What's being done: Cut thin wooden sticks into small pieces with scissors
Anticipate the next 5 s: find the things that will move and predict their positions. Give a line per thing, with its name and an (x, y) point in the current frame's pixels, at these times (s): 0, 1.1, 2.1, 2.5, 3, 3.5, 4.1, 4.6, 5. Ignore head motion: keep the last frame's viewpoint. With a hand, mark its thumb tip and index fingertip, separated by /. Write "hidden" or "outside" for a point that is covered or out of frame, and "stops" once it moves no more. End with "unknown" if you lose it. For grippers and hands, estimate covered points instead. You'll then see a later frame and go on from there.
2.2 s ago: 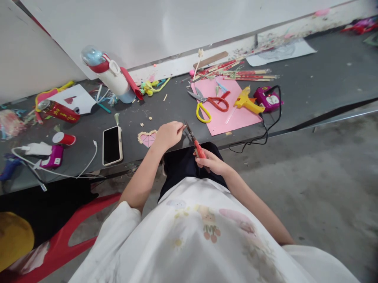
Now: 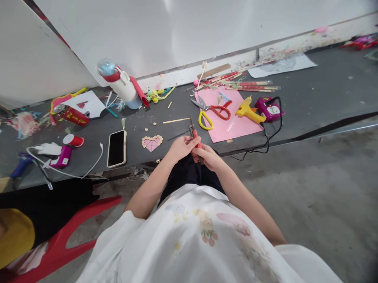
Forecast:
red-handled cutting pliers: (194, 136) (210, 145) (209, 143) (210, 141) (211, 140) (212, 140) (211, 136) (208, 137) (208, 138)
thin wooden stick: (177, 120) (199, 137) (184, 132) (188, 133) (185, 119) (177, 113) (166, 117) (167, 125) (170, 126)
left hand: (200, 138)/(195, 144) (197, 137)/(196, 139) (184, 135)/(183, 137) (189, 139)/(187, 139) (185, 124)/(185, 125) (178, 118)/(179, 117) (168, 120)/(169, 121) (168, 132)/(168, 131) (170, 130)/(170, 132)
right hand: (191, 149)/(195, 152) (208, 158)/(208, 159) (206, 154)/(207, 156) (207, 153)/(211, 155) (208, 152)/(211, 153) (208, 152)/(214, 154) (207, 146)/(213, 150) (204, 149)/(210, 151) (204, 149)/(210, 152)

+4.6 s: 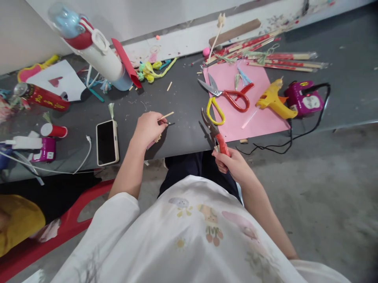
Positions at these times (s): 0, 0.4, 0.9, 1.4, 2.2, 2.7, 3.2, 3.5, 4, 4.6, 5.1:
red-handled cutting pliers: (217, 138) (217, 139) (211, 138) (195, 142) (194, 149) (195, 150) (201, 155) (203, 157) (198, 157) stops
thin wooden stick: (165, 116) (169, 117) (180, 114) (189, 141) (185, 148) (186, 150) (177, 133) (180, 130) (182, 137) stops
left hand: (166, 125)/(166, 124) (169, 123)/(168, 125) (186, 120)/(184, 123) (202, 146)/(196, 149) (198, 159)/(193, 159) (199, 158)/(193, 160) (177, 135)/(182, 139) (180, 133)/(185, 137) (185, 140)/(188, 141) stops
right hand: (212, 153)/(218, 156) (211, 154)/(218, 157) (208, 153)/(212, 156) (195, 157)/(202, 155) (202, 156)/(205, 156) (197, 159)/(202, 154) (203, 163)/(204, 166) (205, 164)/(203, 167) (203, 168)/(202, 166) (204, 168)/(204, 166) (206, 167)/(207, 169)

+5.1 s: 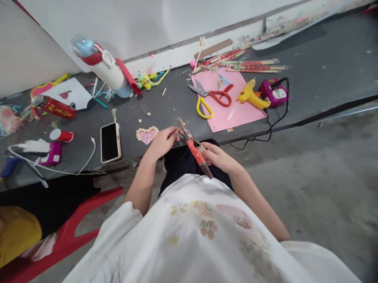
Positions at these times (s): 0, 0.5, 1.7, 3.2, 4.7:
left hand: (178, 132)/(182, 134) (176, 132)/(180, 135) (178, 131)/(172, 140) stops
right hand: (197, 149)/(200, 153) (193, 162)/(196, 154) (190, 172)/(194, 159) (196, 163)/(192, 158) (195, 160)/(194, 157)

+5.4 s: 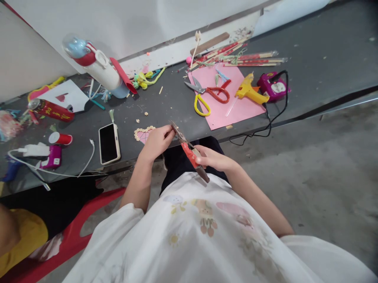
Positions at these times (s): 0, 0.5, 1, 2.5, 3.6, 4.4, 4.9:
red-handled cutting pliers: (187, 147) (187, 146) (190, 135) (188, 137) (188, 142) stops
thin wooden stick: hidden hidden (169, 117) (168, 121) (175, 125) stops
left hand: (175, 131)/(171, 139) (176, 129)/(174, 134) (190, 133)/(197, 139) (197, 141)/(196, 136) (177, 125)/(177, 127) (175, 126)/(176, 129) (174, 126)/(175, 133)

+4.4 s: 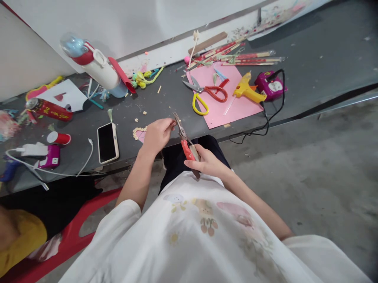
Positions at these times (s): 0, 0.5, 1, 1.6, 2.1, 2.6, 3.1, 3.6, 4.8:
red-handled cutting pliers: (186, 141) (186, 143) (187, 142) (191, 136) (188, 133) (188, 133) (191, 134) (186, 140) (191, 129)
thin wooden stick: (172, 124) (171, 124) (171, 123) (175, 119) (168, 119) (168, 121) (174, 120) (173, 123) (171, 113)
left hand: (173, 124)/(174, 128) (172, 125)/(173, 132) (172, 124)/(174, 131) (176, 125)/(175, 125) (196, 143)/(199, 138) (196, 143)/(198, 139) (176, 128)/(176, 123) (173, 127)/(176, 129) (182, 128)/(183, 129)
right hand: (184, 163)/(192, 157) (186, 163)/(192, 155) (186, 161)/(193, 156) (188, 152)/(193, 149) (186, 151)/(186, 140) (186, 151)/(185, 142) (190, 153)/(196, 146) (189, 163)/(194, 150) (188, 145)/(190, 144)

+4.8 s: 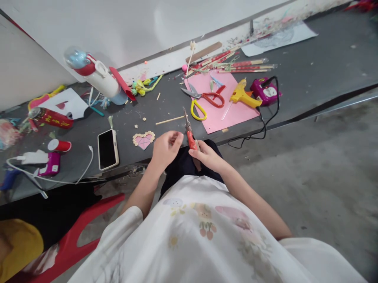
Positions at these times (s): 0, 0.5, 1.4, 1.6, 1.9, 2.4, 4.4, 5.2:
red-handled cutting pliers: (190, 134) (185, 134) (185, 135) (185, 135) (185, 135) (181, 127) (145, 102) (153, 109)
thin wooden stick: (170, 119) (166, 121) (165, 121) (165, 121) (166, 121) (162, 112) hidden (138, 98)
left hand: (181, 134)/(182, 135) (194, 145)/(198, 140) (194, 145)/(196, 141) (194, 144)/(196, 140) (191, 142)/(195, 142) (186, 131)/(190, 135) (132, 93)/(138, 96) (140, 97)/(141, 104)
right hand: (188, 151)/(189, 149) (185, 153)/(185, 139) (184, 153)/(185, 138) (184, 152)/(184, 139) (184, 153)/(185, 148) (180, 143)/(184, 144) (146, 119)/(155, 114) (153, 126)/(163, 120)

